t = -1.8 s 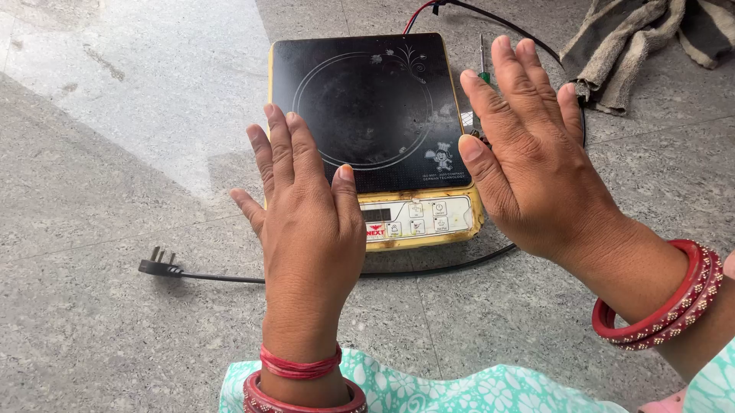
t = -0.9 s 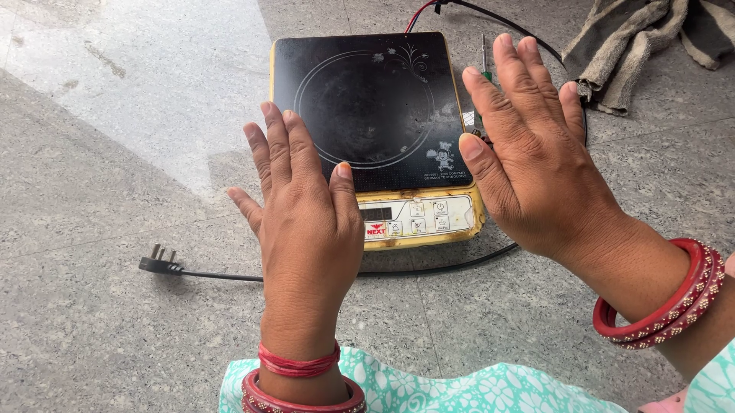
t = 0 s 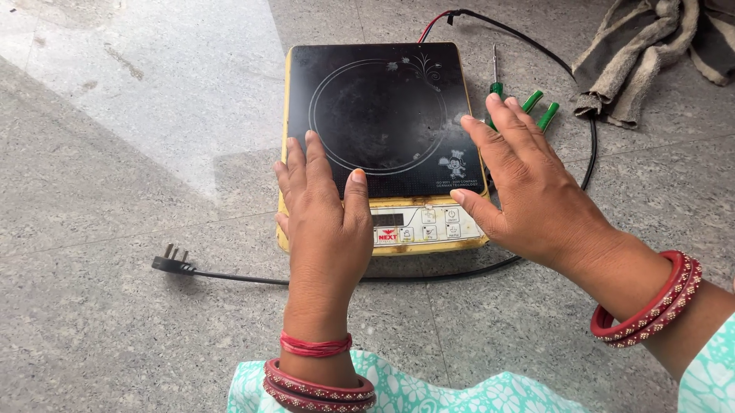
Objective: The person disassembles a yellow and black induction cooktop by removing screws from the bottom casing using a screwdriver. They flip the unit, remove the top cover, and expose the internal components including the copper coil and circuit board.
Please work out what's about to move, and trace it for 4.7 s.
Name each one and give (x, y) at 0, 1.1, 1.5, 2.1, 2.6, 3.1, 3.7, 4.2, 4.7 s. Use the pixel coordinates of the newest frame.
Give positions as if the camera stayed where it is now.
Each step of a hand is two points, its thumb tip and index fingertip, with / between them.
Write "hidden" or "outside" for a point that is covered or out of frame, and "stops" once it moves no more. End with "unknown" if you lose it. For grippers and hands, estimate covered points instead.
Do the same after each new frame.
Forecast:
yellow and black induction cooktop: (381, 146) (381, 146) (391, 152) (403, 159) (444, 172) (491, 221) (434, 149) (388, 125) (386, 154)
black-handled screwdriver: hidden hidden hidden hidden hidden hidden (516, 280) (510, 221) (635, 174)
left hand: (360, 176)/(311, 138) (358, 181)/(304, 159) (342, 200)/(278, 203) (330, 207)/(263, 215) (395, 233)/(308, 208) (446, 327)/(457, 258) (370, 251)/(339, 228) (314, 166)/(300, 158) (295, 173)/(286, 167)
right hand: (458, 197)/(472, 122) (462, 196)/(484, 142) (478, 202)/(487, 192) (484, 205)/(495, 213) (527, 222)/(528, 232) (583, 251)/(571, 261) (586, 188)/(574, 199) (496, 247)/(514, 215) (600, 202)/(606, 200)

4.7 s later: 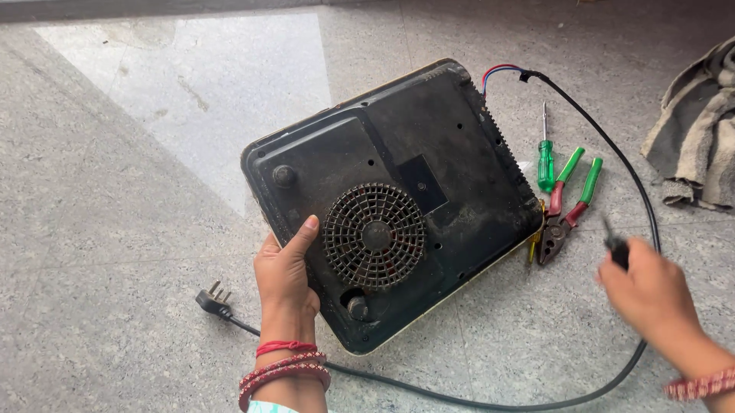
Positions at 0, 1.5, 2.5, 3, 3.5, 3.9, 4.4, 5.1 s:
yellow and black induction cooktop: (393, 204) (408, 223) (409, 286) (414, 221) (377, 206) (360, 217) (384, 208) (408, 203)
black-handled screwdriver: (617, 245) (532, 229) outside (521, 260) (464, 255) (460, 147) (484, 180) (530, 274)
left hand: (311, 220)/(305, 212) (306, 217)/(270, 200) (356, 303)/(319, 282) (330, 255)/(290, 267) (301, 240)/(277, 272) (281, 246)/(280, 250) (284, 209)/(279, 204) (406, 214)/(364, 178)
right hand: (596, 260)/(604, 258) (537, 245)/(548, 220) (584, 407)/(593, 359) (531, 266)/(542, 245) (484, 268)/(496, 261) (476, 161)/(488, 147) (499, 193)/(514, 182) (535, 297)/(546, 289)

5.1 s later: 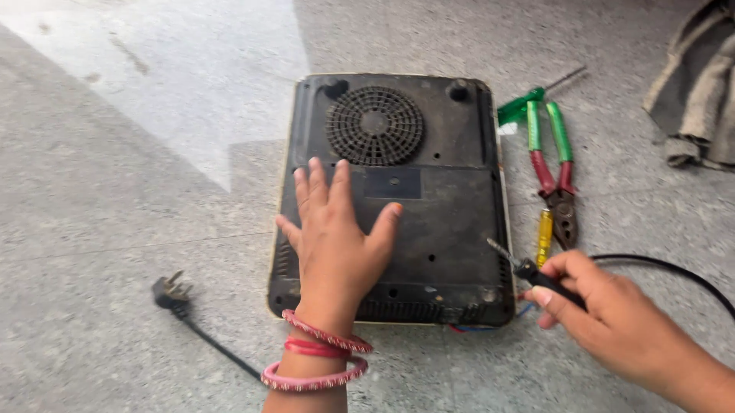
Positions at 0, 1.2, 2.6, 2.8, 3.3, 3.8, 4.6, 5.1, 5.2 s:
black-handled screwdriver: (540, 279) (539, 308) (534, 286) (525, 296) (524, 292) (522, 287) (538, 278) (549, 272) (531, 281)
left hand: (391, 209)/(338, 167) (473, 313)/(485, 231) (479, 310)/(485, 228) (478, 309)/(484, 228) stops
right hand: (535, 293)/(546, 282) (562, 334)/(538, 301) (518, 297)/(547, 284) (545, 320)/(553, 292) (536, 308)/(542, 297) (517, 298)/(558, 296) (541, 290)/(544, 283) (515, 286)/(556, 265) (507, 291)/(544, 268)

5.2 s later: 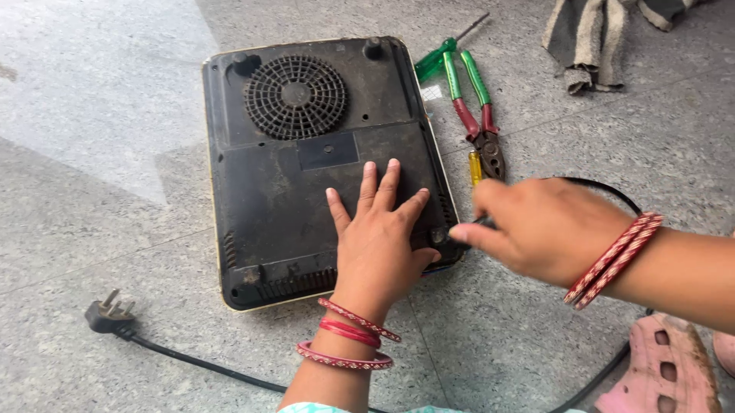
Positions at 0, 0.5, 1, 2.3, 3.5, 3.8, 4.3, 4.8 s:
black-handled screwdriver: (477, 227) hidden hidden (461, 239) (489, 230) (478, 226) (469, 239) (478, 228)
right hand: (456, 240)/(487, 213) (490, 250)/(462, 234) (483, 240)/(472, 233) (473, 255)/(451, 222) (491, 240)/(509, 225) (482, 246)/(474, 206) (500, 243)/(485, 238) (485, 236)/(496, 222)

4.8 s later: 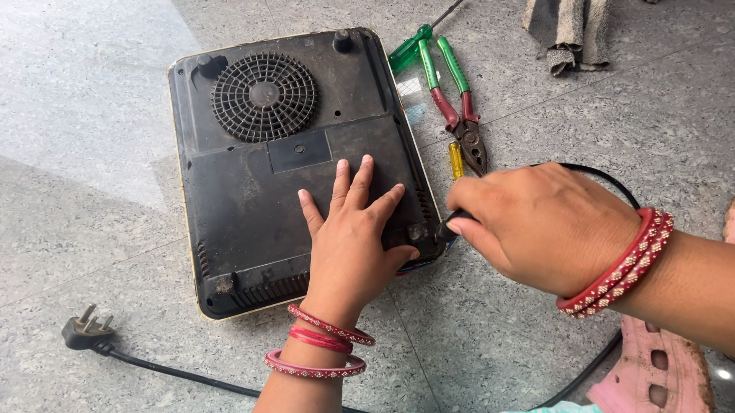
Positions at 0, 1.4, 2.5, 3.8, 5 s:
yellow and black induction cooktop: (301, 170) (298, 171) (313, 174) (317, 166) (287, 169)
black-handled screwdriver: (455, 223) (435, 234) (425, 209) (417, 222) (250, 310)
left hand: (411, 261)/(402, 183) (406, 262)/(398, 185) (259, 192)/(215, 166) (261, 208)/(192, 184) (199, 218)/(202, 212)
right hand: (462, 231)/(474, 215) (474, 238)/(445, 223) (444, 227)/(450, 212) (436, 232)/(424, 203) (268, 327)/(243, 294)

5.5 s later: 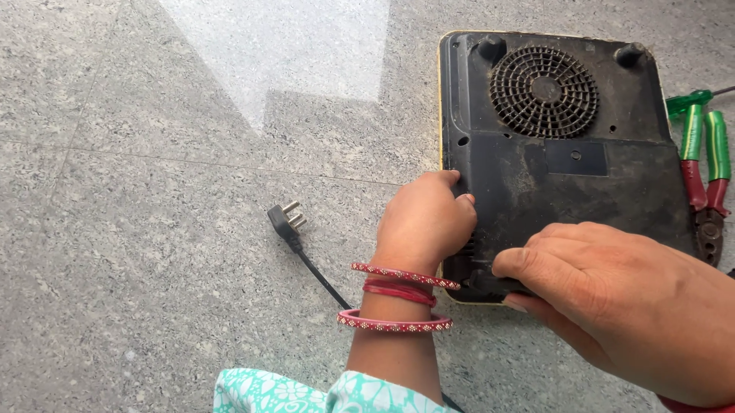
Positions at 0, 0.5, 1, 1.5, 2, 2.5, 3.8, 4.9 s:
black-handled screwdriver: (505, 286) (500, 287) (491, 289) (499, 280) (483, 286) (487, 290) (494, 278) (502, 267)
right hand: (518, 309)/(505, 267) (512, 314)/(502, 270) (520, 308)/(497, 271) (503, 308)/(512, 276) (516, 310)/(515, 298) (526, 326)/(514, 314) (499, 309)/(531, 277) (508, 308)/(476, 285)

